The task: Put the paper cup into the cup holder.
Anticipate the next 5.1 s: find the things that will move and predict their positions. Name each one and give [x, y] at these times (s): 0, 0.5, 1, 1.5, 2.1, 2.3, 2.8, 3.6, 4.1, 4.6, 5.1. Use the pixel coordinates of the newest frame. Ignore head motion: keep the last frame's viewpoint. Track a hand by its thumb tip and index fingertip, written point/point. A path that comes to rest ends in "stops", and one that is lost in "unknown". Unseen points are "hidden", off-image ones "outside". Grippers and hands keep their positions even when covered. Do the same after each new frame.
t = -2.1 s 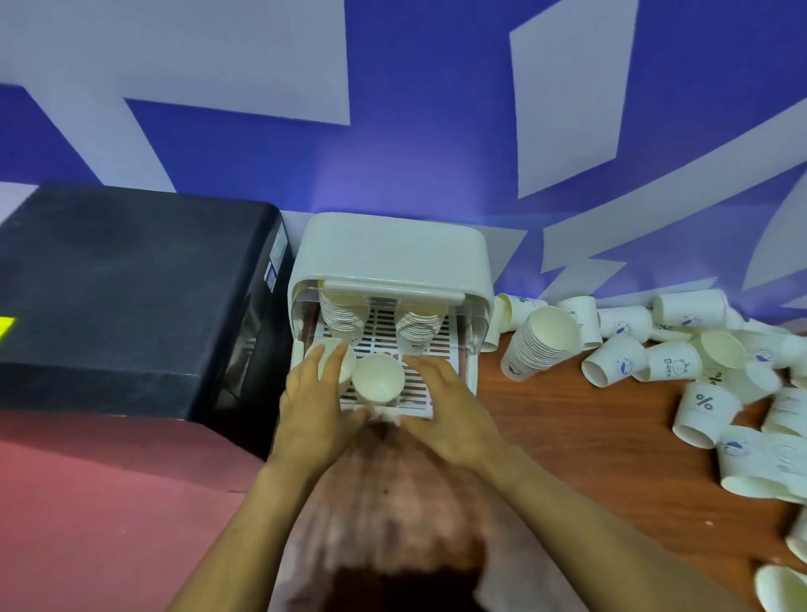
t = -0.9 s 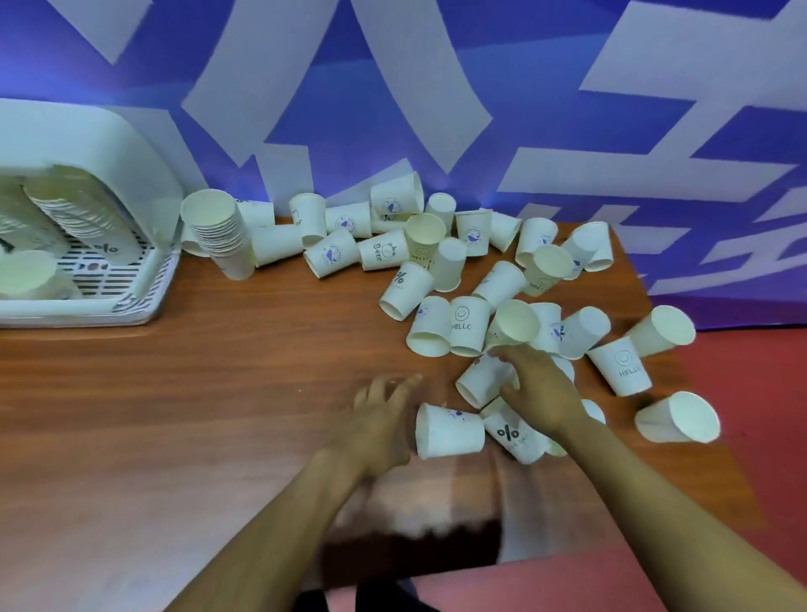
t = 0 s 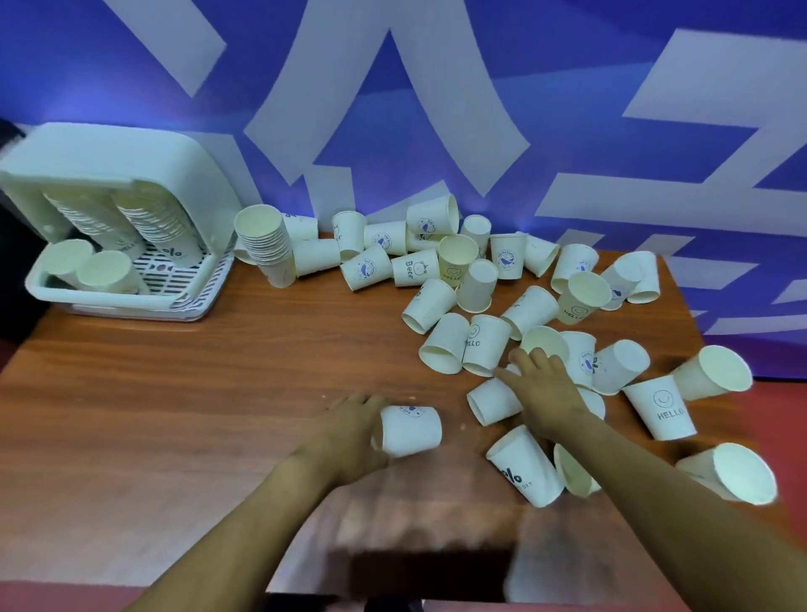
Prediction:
white paper cup with blue logo: [409, 430] [272, 358] [138, 308] [40, 298] [28, 242] [55, 248] [82, 271] [63, 268] stops
white paper cup: [496, 399] [431, 368] [220, 317] [152, 306] [77, 253] [97, 256] [118, 275] stops
left hand: [391, 452]/[395, 396] [243, 384]/[250, 314] [103, 320]/[106, 265] [17, 300]/[9, 255] [12, 245]/outside [35, 253]/[35, 217] [62, 278]/[76, 240] [97, 319]/[117, 297] [313, 345]/[319, 326] [406, 299]/[406, 274] [436, 309]/[422, 286]
right hand: [528, 409]/[497, 368] [423, 392]/[441, 353] [196, 345]/[227, 282] [113, 306]/[141, 259] [37, 261]/[75, 208] [53, 262]/[92, 216] [68, 286]/[114, 238] [168, 326]/[180, 309] [391, 349]/[394, 334] [459, 355]/[429, 322] [462, 384]/[426, 340]

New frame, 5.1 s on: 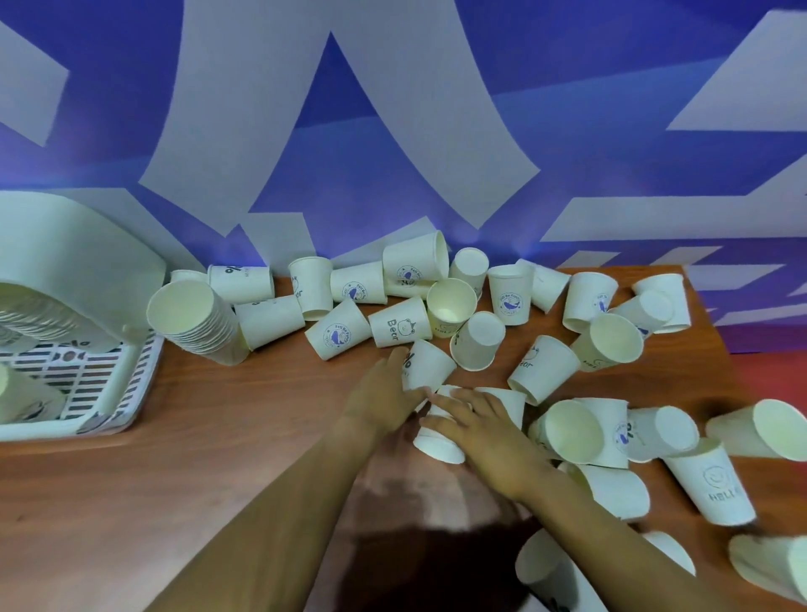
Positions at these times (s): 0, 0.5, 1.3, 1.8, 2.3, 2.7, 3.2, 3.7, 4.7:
white paper cup with percent sign: [427, 368] [362, 402] [121, 524] outside outside outside outside outside outside
white paper cup with dark print: [441, 429] [431, 411] [260, 473] outside outside outside outside stops
left hand: [434, 389]/[411, 351] [367, 434]/[341, 395] [130, 597]/[110, 485] outside outside outside outside outside [386, 489]/[382, 458]
right hand: [473, 476]/[424, 426] [425, 436]/[433, 385] [227, 509]/[268, 421] outside outside outside outside outside/[32, 441] [475, 489]/[470, 465]

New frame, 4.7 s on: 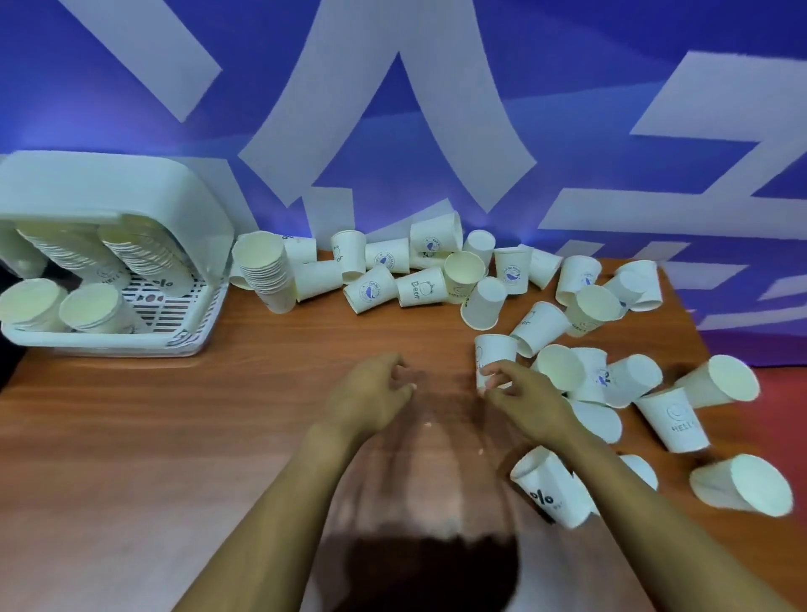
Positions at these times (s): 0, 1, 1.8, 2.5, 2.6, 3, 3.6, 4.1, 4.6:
white HELLO paper cup: [494, 360] [501, 364] [402, 371] [206, 388] [186, 384] [115, 372] outside outside [8, 287]
white paper cup with small lettering: [557, 368] [548, 371] [476, 374] [317, 399] [307, 405] [259, 383] [120, 341] [64, 287] [97, 296]
left hand: [413, 384]/[410, 366] [515, 352]/[483, 321] [431, 377]/[389, 342] [222, 391]/[217, 355] [199, 376]/[205, 350] [129, 376]/[134, 341] outside outside [22, 302]/outside
right hand: [481, 389]/[478, 374] [541, 373]/[549, 337] [468, 378]/[474, 334] [279, 401]/[305, 353] [264, 407]/[290, 357] [219, 380]/[240, 336] [55, 338]/[90, 285] outside/[24, 236] [31, 297]/[66, 245]

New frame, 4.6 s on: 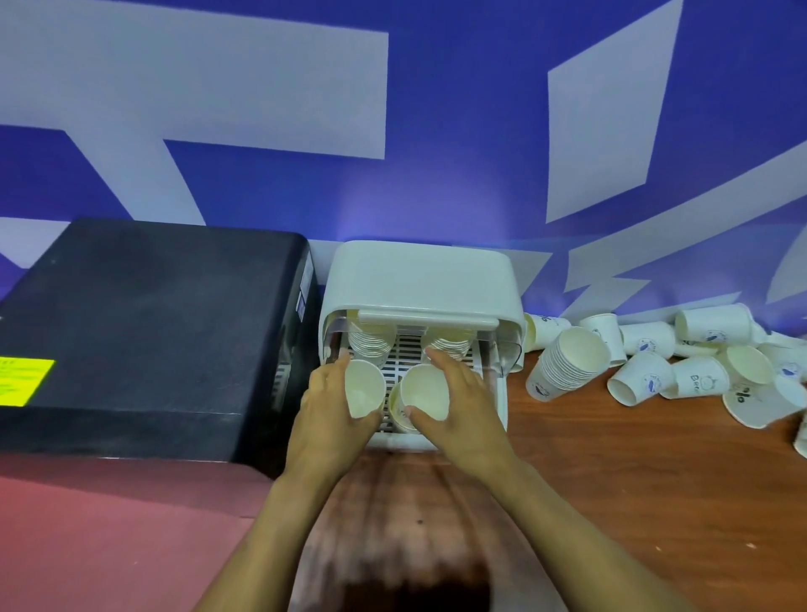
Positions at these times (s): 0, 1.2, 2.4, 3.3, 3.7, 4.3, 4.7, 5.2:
white paper cup with blue logo: [639, 379] [639, 379] [650, 376] [685, 409] [610, 448] [425, 455] [363, 402] [369, 390]
white Bear paper cup: [696, 377] [696, 377] [686, 383] [761, 431] [719, 459] [518, 480] [466, 422] [425, 394]
left hand: [380, 408]/[344, 349] [636, 487]/[623, 447] [675, 382]/[650, 340] [726, 437]/[674, 376] [640, 482]/[611, 402] [438, 494]/[416, 412] [369, 428]/[355, 359] [381, 405]/[361, 349]
right hand: [405, 407]/[426, 347] [684, 483]/[671, 448] [720, 386]/[686, 360] [784, 455]/[758, 381] [728, 480]/[715, 403] [513, 509]/[516, 424] [464, 451]/[473, 371] [417, 415]/[424, 349]

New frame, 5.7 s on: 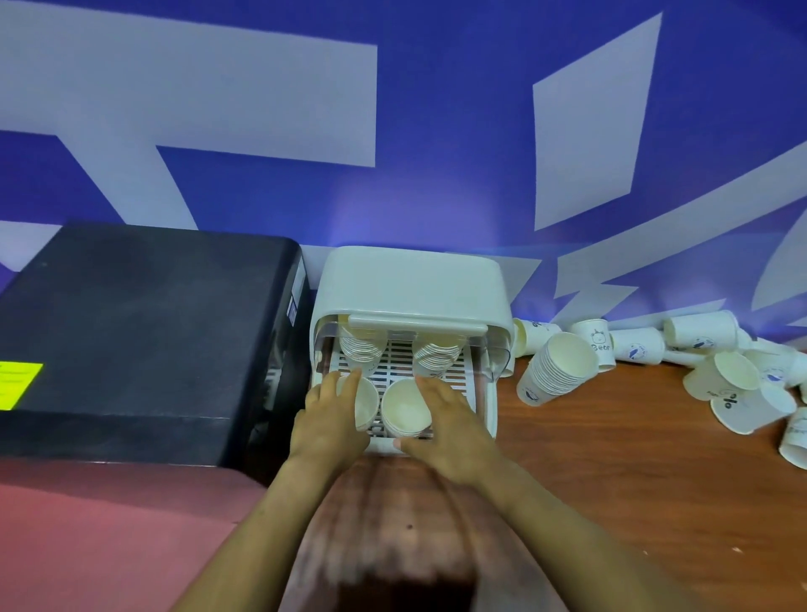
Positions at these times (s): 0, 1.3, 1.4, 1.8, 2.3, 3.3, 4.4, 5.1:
white paper cup: [582, 370] [582, 370] [582, 370] [582, 370] [569, 359] [660, 419] [543, 526] [367, 411]
white Bear paper cup: [594, 343] [594, 343] [594, 343] [594, 343] [593, 344] [628, 362] [594, 460] [454, 407]
left hand: [367, 430]/[354, 364] [678, 478]/[656, 441] [704, 473]/[681, 437] [692, 420]/[665, 383] [598, 370]/[585, 340] [674, 434]/[648, 384] [561, 567]/[517, 487] [380, 430]/[345, 383]
right hand: [394, 438]/[416, 369] [712, 475]/[691, 442] [736, 467]/[712, 434] [726, 415]/[702, 375] [632, 353]/[601, 327] [680, 388]/[648, 350] [621, 506]/[604, 424] [451, 435]/[464, 368]

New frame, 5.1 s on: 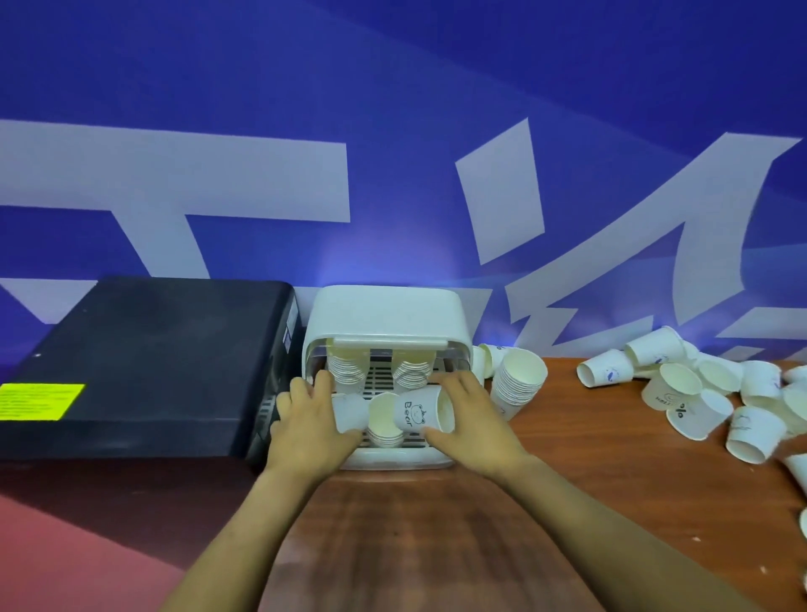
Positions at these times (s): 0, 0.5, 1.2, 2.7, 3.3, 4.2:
white Bear paper cup: [424, 410] [391, 415] [388, 410] [368, 412] stops
left hand: [360, 426]/[331, 390] [346, 429]/[355, 383] [362, 421]/[353, 370] [692, 594]/[671, 558] outside/[776, 578] outside
right hand: [420, 428]/[428, 373] [385, 424]/[387, 374] [376, 422]/[381, 365] [766, 609]/[735, 573] outside outside

